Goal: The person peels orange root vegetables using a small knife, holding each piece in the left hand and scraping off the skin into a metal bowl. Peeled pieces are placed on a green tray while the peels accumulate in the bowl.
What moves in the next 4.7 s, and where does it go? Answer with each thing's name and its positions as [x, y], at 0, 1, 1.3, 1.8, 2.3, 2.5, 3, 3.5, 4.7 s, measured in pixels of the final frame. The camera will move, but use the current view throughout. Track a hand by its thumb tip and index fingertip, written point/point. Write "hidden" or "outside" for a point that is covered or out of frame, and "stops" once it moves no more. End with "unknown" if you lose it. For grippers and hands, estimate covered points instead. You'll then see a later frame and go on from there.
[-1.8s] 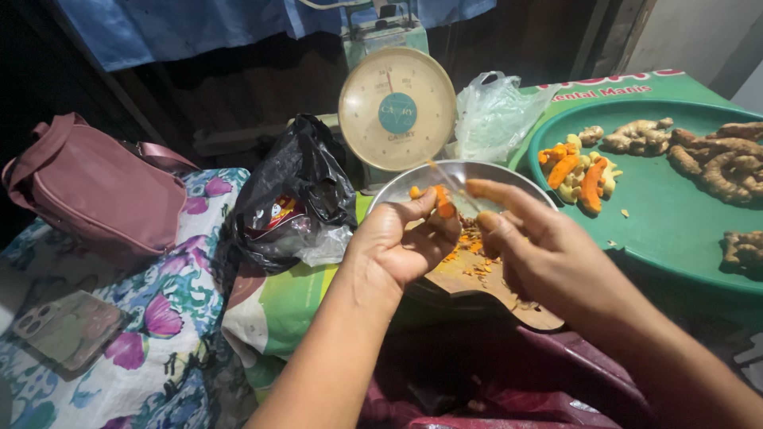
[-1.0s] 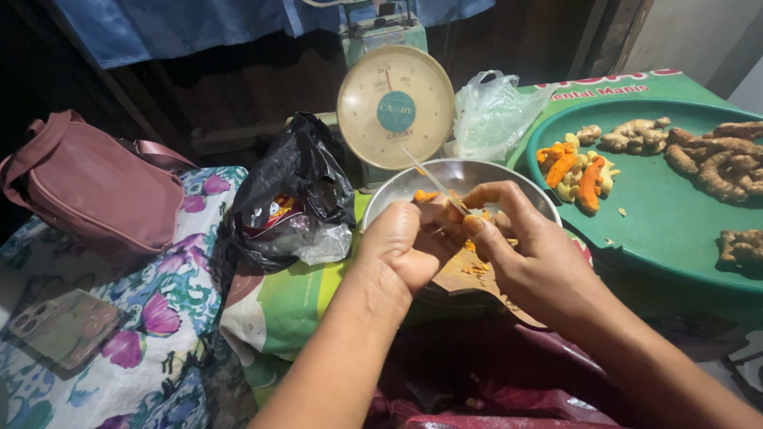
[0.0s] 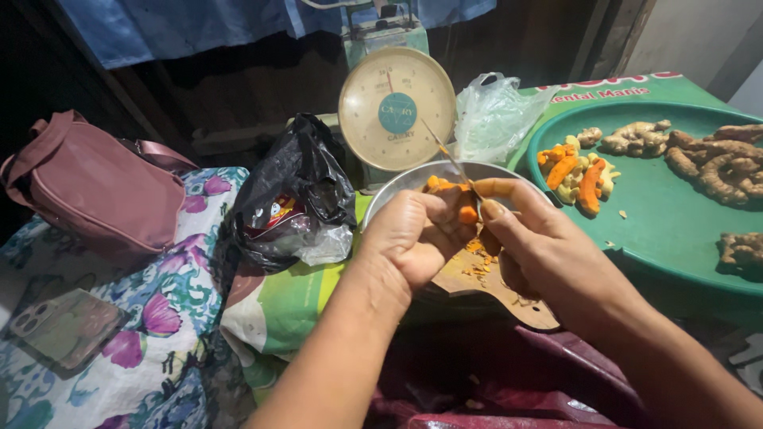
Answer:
small kitchen knife: [477, 200] [515, 206] [478, 209] [481, 201] [481, 199] [497, 208] [514, 214] [477, 223] [470, 223]
orange turmeric root: [458, 199] [467, 203] [457, 205] [463, 208] [464, 208] [464, 206] [452, 200] [440, 201] [443, 205]
left hand: [448, 209]/[453, 184] [457, 194]/[465, 184] [452, 200]/[465, 183] [463, 205]/[471, 185] [458, 196]/[472, 185] [457, 196]/[473, 194] [441, 178]/[452, 183] [421, 186]/[446, 193] [428, 185]/[447, 191]
right hand: [487, 209]/[470, 194] [533, 204]/[505, 203] [496, 226]/[477, 197] [494, 216]/[480, 196] [496, 217]/[480, 186] [508, 201]/[477, 179] [518, 211]/[513, 198] [490, 243]/[471, 205] [480, 235]/[457, 205]

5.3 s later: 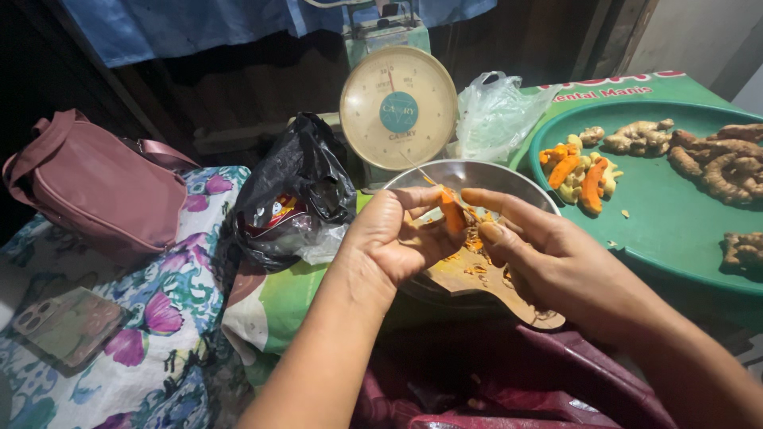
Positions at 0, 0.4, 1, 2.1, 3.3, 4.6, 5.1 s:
small kitchen knife: [477, 219] [474, 217] [483, 204] [485, 200] [459, 221] [511, 232] [517, 213]
orange turmeric root: [452, 211] [457, 221] [473, 217] [479, 223] [445, 236] [444, 222] [446, 197]
left hand: [436, 188]/[446, 190] [444, 200]/[453, 199] [454, 201]/[461, 193] [469, 204]/[477, 195] [435, 223]/[442, 205] [437, 212]/[447, 203] [439, 199]/[437, 199]
right hand: [482, 231]/[463, 203] [479, 229]/[470, 214] [491, 213]/[474, 200] [489, 194]/[472, 198] [461, 227]/[455, 197] [517, 210]/[496, 220] [489, 209]/[478, 212]

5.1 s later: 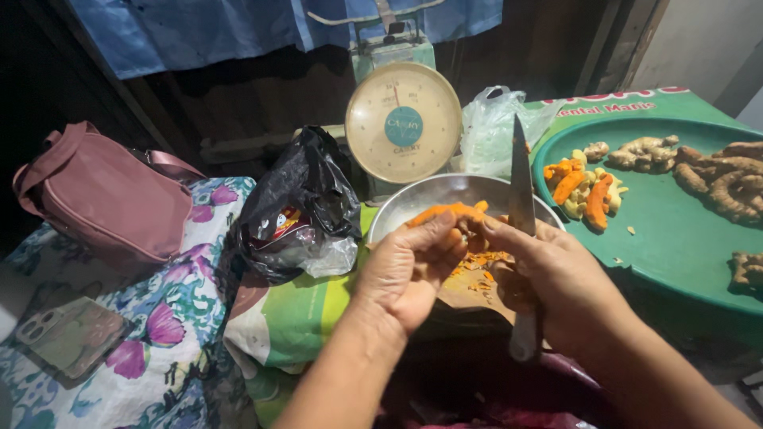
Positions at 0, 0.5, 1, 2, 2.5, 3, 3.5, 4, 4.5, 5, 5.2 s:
small kitchen knife: [522, 231] [457, 249] [454, 246] [503, 261] [457, 241] [455, 236] [538, 240] [517, 257] [507, 262] [501, 245] [497, 257]
orange turmeric root: [451, 213] [425, 229] [429, 233] [428, 227] [418, 223] [422, 232] [428, 226] [438, 232] [443, 224] [450, 223] [441, 217]
left hand: [444, 216]/[442, 215] [405, 220]/[413, 220] [416, 228]/[424, 224] [435, 235]/[421, 219] [438, 234]/[422, 214] [450, 240]/[426, 225] [434, 233]/[431, 214] [434, 228]/[436, 199] [444, 234]/[432, 206] [443, 226]/[457, 213] [408, 210]/[434, 208]
right hand: [494, 226]/[483, 229] [468, 264]/[457, 223] [454, 255]/[444, 222] [483, 225]/[472, 238] [462, 257]/[442, 231] [459, 242]/[453, 249] [524, 209]/[513, 234] [507, 223]/[486, 240] [479, 240]/[470, 253] [480, 237]/[467, 257] [497, 212]/[468, 251]

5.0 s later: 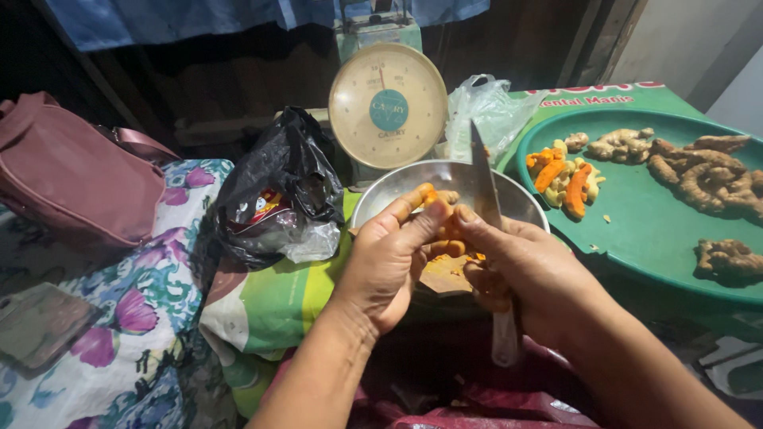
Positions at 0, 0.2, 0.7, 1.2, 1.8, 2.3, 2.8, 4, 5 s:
small kitchen knife: [491, 226] [487, 238] [446, 219] [448, 216] [452, 211] [458, 211] [456, 205] [493, 233] [495, 246]
orange turmeric root: [440, 203] [431, 197] [427, 185] [421, 188] [427, 192] [434, 195] [440, 191] [435, 207] [416, 187]
left hand: [433, 206]/[447, 193] [398, 188]/[424, 187] [416, 201]/[417, 176] [419, 201]/[419, 182] [426, 206]/[432, 184] [429, 211]/[437, 181] [434, 207]/[436, 182] [431, 218]/[440, 198] [414, 197]/[418, 187]
right hand: [471, 218]/[456, 238] [489, 192]/[458, 232] [455, 238]/[446, 196] [454, 232]/[434, 200] [456, 226]/[440, 198] [472, 224]/[448, 199] [465, 221]/[452, 200] [498, 203]/[477, 199] [493, 194]/[463, 234]

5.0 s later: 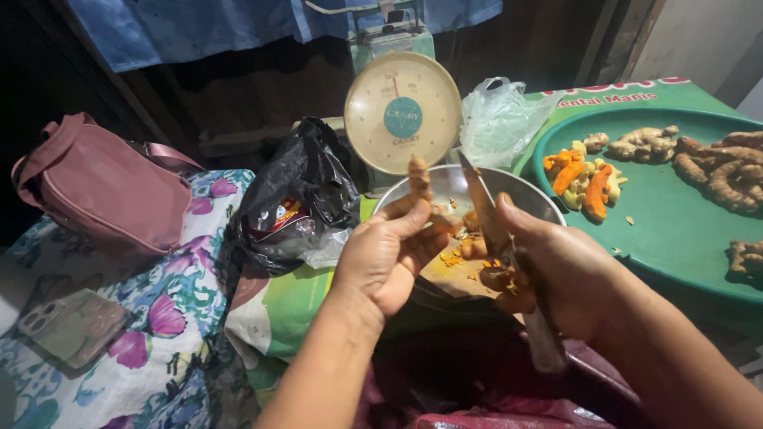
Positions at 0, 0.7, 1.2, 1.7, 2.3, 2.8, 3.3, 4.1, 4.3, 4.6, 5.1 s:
small kitchen knife: [503, 250] [459, 235] [458, 241] [447, 248] [458, 245] [453, 244] [456, 237] [464, 229] [468, 224] [521, 226] [552, 235]
orange turmeric root: [424, 194] [430, 199] [431, 204] [435, 208] [438, 205] [441, 206] [449, 207] [457, 212] [458, 211] [447, 214] [434, 217]
left hand: [423, 203]/[427, 194] [415, 201]/[429, 194] [413, 210]/[421, 206] [415, 219]/[426, 209] [419, 212]/[426, 203] [421, 217]/[428, 205] [431, 215]/[438, 202] [437, 223]/[449, 210] [439, 216]/[447, 213] [434, 212]/[442, 208] [415, 207]/[432, 201]
right hand: [500, 200]/[472, 240] [469, 247]/[455, 226] [472, 251]/[455, 231] [458, 259]/[440, 231] [471, 258]/[444, 225] [459, 255]/[445, 231] [468, 252]/[453, 217] [467, 246]/[457, 214] [477, 231]/[457, 213] [523, 205]/[503, 217] [556, 193]/[533, 208]

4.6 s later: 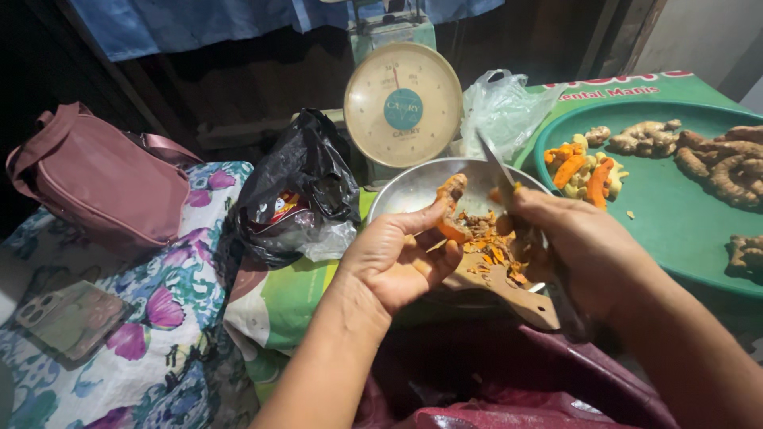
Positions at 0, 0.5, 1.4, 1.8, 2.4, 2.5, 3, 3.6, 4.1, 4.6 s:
small kitchen knife: [525, 220] [556, 230] [470, 232] [465, 234] [470, 229] [472, 235] [476, 228] [466, 227] [488, 216] [469, 221]
left hand: [436, 206]/[445, 202] [417, 201]/[435, 195] [418, 193]/[446, 199] [421, 196]/[438, 203] [425, 194]/[449, 200] [420, 192]/[437, 192] [424, 187]/[440, 193] [432, 195]/[450, 199] stops
right hand: [527, 199]/[507, 212] [560, 188]/[537, 203] [489, 249]/[462, 217] [478, 252]/[456, 217] [480, 242]/[455, 215] [492, 252]/[461, 215] [488, 245]/[459, 204] [465, 239]/[454, 210] [501, 227]/[474, 193] [476, 229]/[461, 206]

